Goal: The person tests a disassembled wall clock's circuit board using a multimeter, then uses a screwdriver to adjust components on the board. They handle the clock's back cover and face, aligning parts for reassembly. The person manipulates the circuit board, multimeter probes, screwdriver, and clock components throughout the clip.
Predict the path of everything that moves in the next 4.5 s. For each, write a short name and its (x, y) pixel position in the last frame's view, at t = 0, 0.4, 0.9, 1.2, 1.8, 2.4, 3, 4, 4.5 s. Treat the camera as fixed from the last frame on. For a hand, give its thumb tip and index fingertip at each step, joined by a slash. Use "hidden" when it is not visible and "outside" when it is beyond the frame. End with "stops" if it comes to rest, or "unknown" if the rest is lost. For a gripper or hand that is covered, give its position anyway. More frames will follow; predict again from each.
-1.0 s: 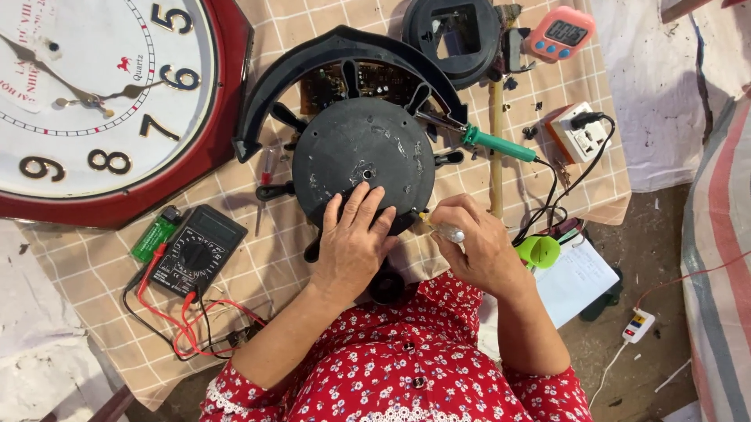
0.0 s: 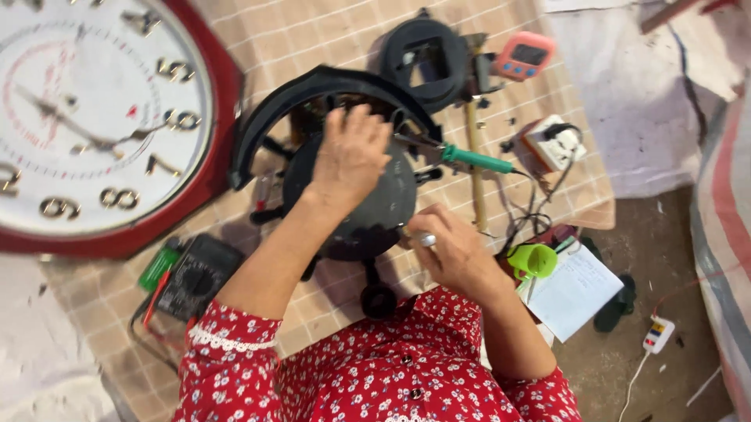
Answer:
screwdriver with a yellow and clear handle: (419, 238) (413, 244) (425, 251) (422, 252) hidden hidden hidden (434, 256) (436, 254)
left hand: (385, 159)/(388, 129) (384, 150)/(378, 129) (440, 265)/(448, 234) (444, 254)/(434, 242) (444, 258)/(449, 244) (433, 259)/(441, 240) (434, 258)/(445, 241) stops
right hand: (410, 240)/(404, 227) (410, 244)/(403, 234) (404, 259)/(412, 244) (421, 247)/(412, 227) (431, 249)/(415, 229) (428, 246)/(412, 229) (428, 244)/(412, 230) (437, 247)/(416, 227) (435, 242)/(417, 230)

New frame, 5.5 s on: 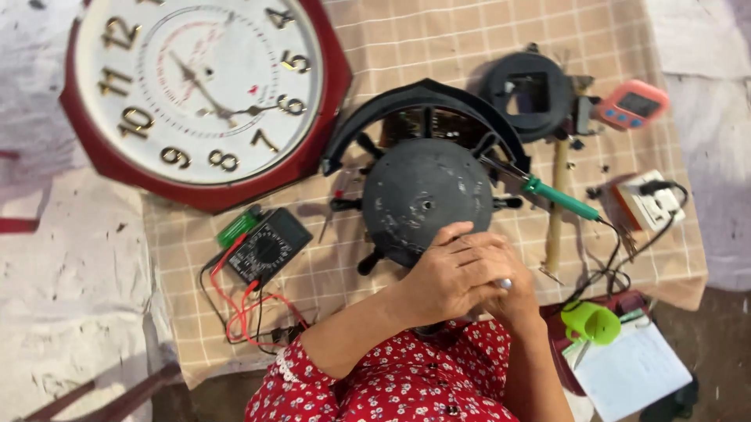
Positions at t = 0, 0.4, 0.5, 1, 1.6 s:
screwdriver with a yellow and clear handle: (502, 284) (419, 289) (367, 264) (307, 182) (326, 193)
left hand: (511, 293)/(511, 273) (431, 298)/(422, 276) (375, 265)/(368, 258) (317, 218)/(327, 220) (331, 232)/(331, 221)
right hand: (470, 275)/(474, 253) (476, 279)/(471, 252) (484, 266)/(476, 251) (491, 259)/(482, 245) (501, 256)/(494, 245)

